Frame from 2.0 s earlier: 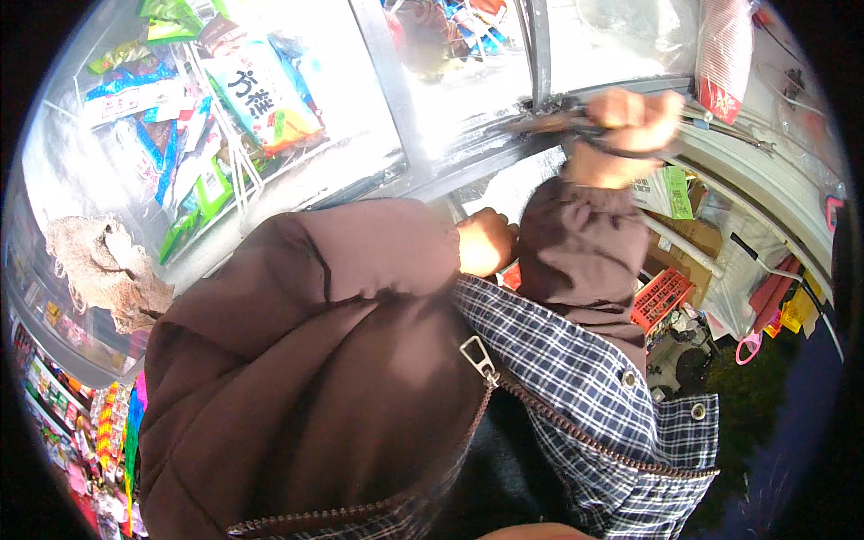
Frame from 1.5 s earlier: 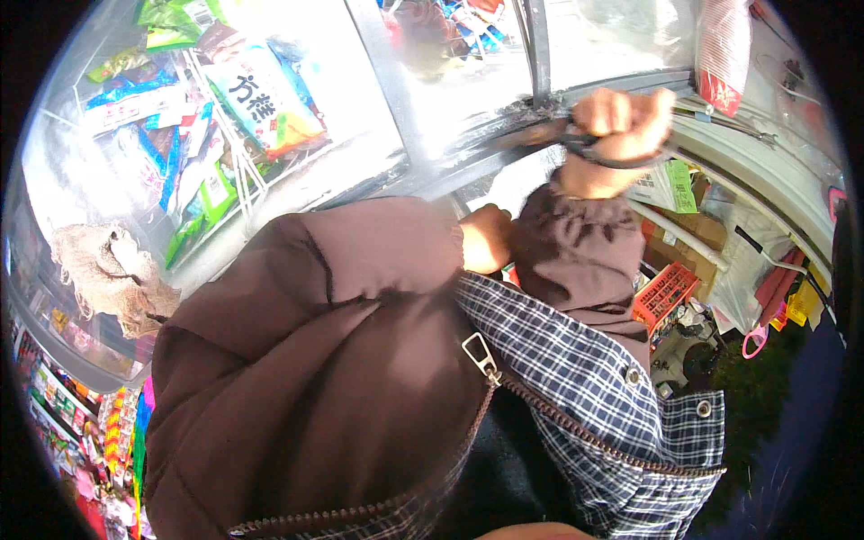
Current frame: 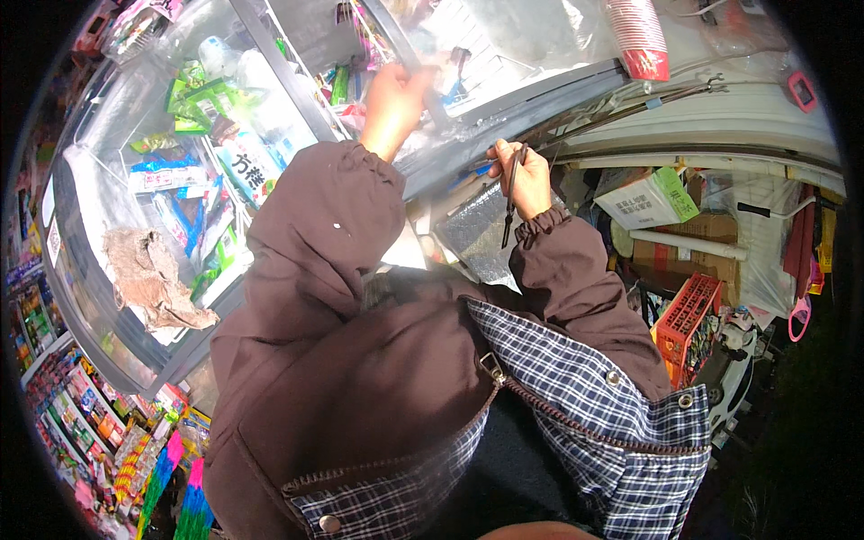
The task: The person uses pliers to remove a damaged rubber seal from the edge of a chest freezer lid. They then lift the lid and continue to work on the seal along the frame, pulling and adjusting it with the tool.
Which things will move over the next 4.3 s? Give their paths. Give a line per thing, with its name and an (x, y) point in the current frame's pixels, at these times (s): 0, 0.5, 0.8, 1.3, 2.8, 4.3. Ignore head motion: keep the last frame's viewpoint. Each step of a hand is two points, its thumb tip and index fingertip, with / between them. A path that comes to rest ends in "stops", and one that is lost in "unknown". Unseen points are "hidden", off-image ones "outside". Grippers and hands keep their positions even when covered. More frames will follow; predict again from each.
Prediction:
black metal scissors: (512, 192) (569, 159) (579, 126) (569, 166) (525, 108) (644, 337)
sliding glass freezer lid: (506, 40) (515, 45) (529, 48) (544, 38) (477, 9) (665, 99)
sleeve of red paper cups: (639, 36) (639, 36) (639, 36) (639, 36) (639, 36) (725, 287)
left hand: (433, 72)/(417, 80) (437, 59)/(431, 63) (447, 49)/(455, 41) (462, 55)/(466, 34) (357, 86)/(350, 92) (701, 274)/(692, 277)
right hand: (499, 143)/(493, 157) (629, 121)/(612, 147) (634, 104)/(625, 125) (614, 100)/(596, 124) (512, 87)/(508, 96) (660, 338)/(666, 320)

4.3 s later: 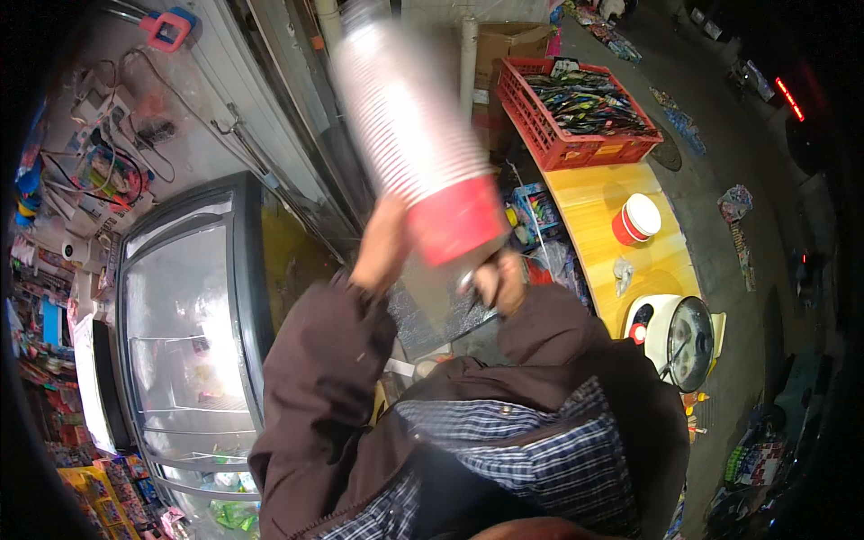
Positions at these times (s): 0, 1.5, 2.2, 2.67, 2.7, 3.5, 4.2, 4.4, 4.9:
black metal scissors: (473, 281) (264, 260) (259, 228) (235, 158) (234, 157) (232, 182) (240, 180) (234, 185) (237, 214)
sliding glass freezer lid: (182, 331) (237, 406) (187, 379) (180, 355) (183, 355) (206, 335) (191, 364) (188, 369) (198, 412)
crumpled pink and white cloth: (173, 534) (173, 534) (173, 534) (173, 534) (173, 534) outside outside stops
left hand: (398, 187)/(419, 180) (246, 471)/(231, 479) (239, 459)/(223, 465) (232, 460)/(230, 477) (228, 460)/(228, 475) (165, 506)/(152, 505) (225, 460)/(224, 471) (232, 469)/(239, 474) (240, 518)/(247, 520)
right hand: (483, 253)/(465, 234) (245, 253)/(244, 243) (239, 223)/(244, 211) (228, 166)/(230, 157) (225, 168)/(228, 158) (223, 195)/(237, 188) (229, 194)/(242, 189) (222, 200)/(238, 190) (222, 229)/(239, 224)

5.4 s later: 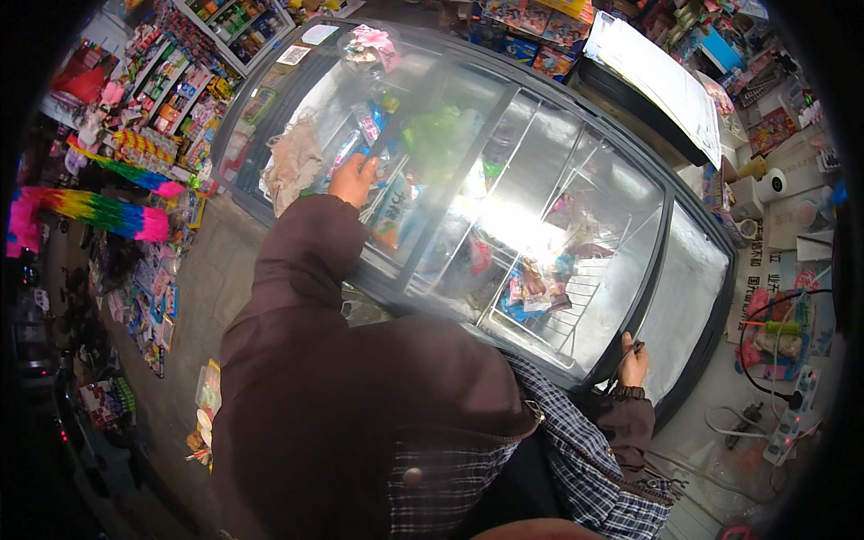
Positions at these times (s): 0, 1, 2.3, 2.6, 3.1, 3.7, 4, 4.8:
black metal scissors: (625, 359) (612, 313) (485, 263) (491, 258) (638, 294) (621, 330) (610, 322) (670, 380)
sliding glass freezer lid: (520, 216) (475, 196) (475, 196) (475, 196) (516, 188) (515, 203) (511, 197) (573, 211)
beige rag: (293, 162) (348, 93) (341, 219) (335, 187) (328, 141) stops
left hand: (374, 160)/(368, 163) (332, 117)/(331, 100) (318, 235)/(333, 215) (270, 285)/(272, 278) (365, 173)/(346, 155) (355, 209)/(359, 210) (394, 228)/(403, 234) (520, 291)/(529, 281)
right hand: (627, 335)/(624, 349) (606, 301)/(612, 274) (481, 230)/(467, 194) (489, 230)/(471, 189) (648, 261)/(650, 247) (629, 300)/(635, 301) (619, 298)/(621, 295) (708, 386)/(688, 390)

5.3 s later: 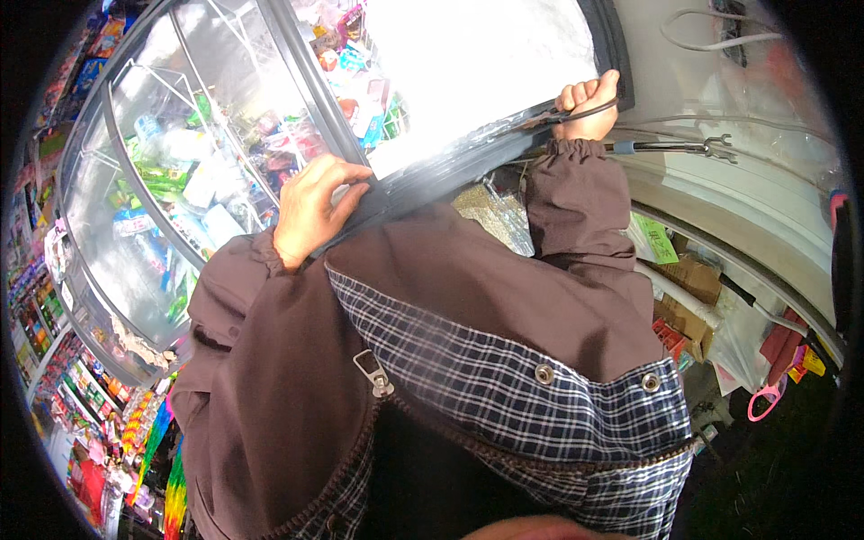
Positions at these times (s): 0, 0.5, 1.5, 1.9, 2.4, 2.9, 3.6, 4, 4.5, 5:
black metal scissors: (553, 117) (580, 103) (565, 87) (568, 89) (502, 126) (550, 110) (538, 117) (470, 144) (502, 119) (468, 147)
left hand: (361, 190)/(365, 173) (358, 193)/(366, 178) (353, 201)/(360, 184) (352, 204)/(359, 187) (349, 206)/(356, 189) (351, 210)/(357, 197) stops
right hand: (628, 71)/(612, 96) (632, 70)/(616, 94) (607, 42)/(598, 65) (599, 47)/(590, 65) (561, 59)/(552, 81) (580, 66)/(562, 84) (559, 77)/(545, 102) (536, 75)/(523, 95) (539, 71)/(526, 95) (526, 83)/(514, 102)

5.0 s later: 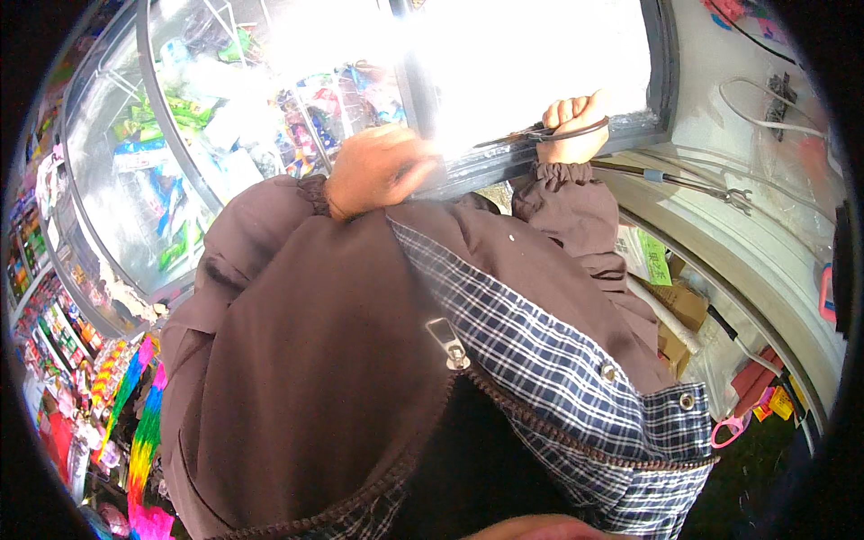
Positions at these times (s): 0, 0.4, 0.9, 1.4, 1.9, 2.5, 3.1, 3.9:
black metal scissors: (536, 134) (535, 127) (613, 131) (621, 122) (642, 143) (631, 131) (576, 127) (553, 141)
left hand: (424, 167)/(432, 155) (425, 168)/(433, 157) (431, 167)/(439, 156) (435, 166)/(452, 152) (435, 164)/(450, 151) (430, 157)/(444, 143) (440, 145)/(454, 132) (380, 162)/(395, 151)
right hand: (602, 91)/(589, 105) (604, 80)/(589, 101) (670, 109)/(655, 124) (674, 95)/(667, 114) (687, 119)/(674, 138) (684, 120)/(672, 132) (646, 108)/(627, 123) (633, 115)/(609, 136)

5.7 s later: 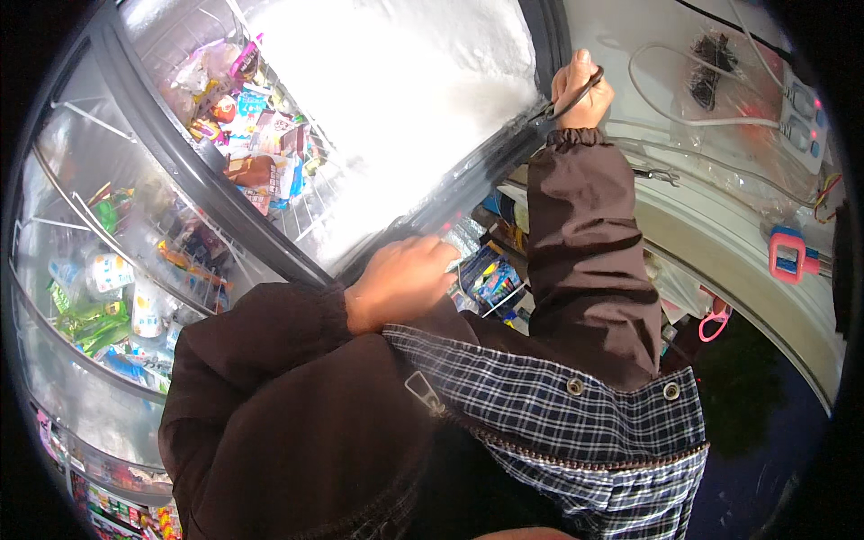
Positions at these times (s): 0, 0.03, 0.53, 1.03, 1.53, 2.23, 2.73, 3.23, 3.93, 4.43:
black metal scissors: (556, 108) (558, 109) (564, 120) (580, 109) (563, 129) (591, 120) (593, 136) (600, 131) (596, 136) (618, 137)
left hand: (449, 275)/(452, 253) (449, 277)/(452, 254) (447, 296)/(451, 273) (441, 303)/(448, 280) (441, 309)/(449, 283) (443, 316)/(451, 292) (448, 325)/(453, 308) (449, 327)/(453, 310) (455, 335)/(465, 315) (459, 337)/(467, 315)
right hand: (589, 46)/(578, 80) (599, 50)/(584, 83) (608, 67)/(590, 91) (620, 70)/(599, 92) (597, 69)/(583, 95) (625, 79)/(613, 102) (619, 81)/(611, 109) (638, 100)/(621, 122) (628, 88)/(619, 114) (638, 99)/(627, 116)

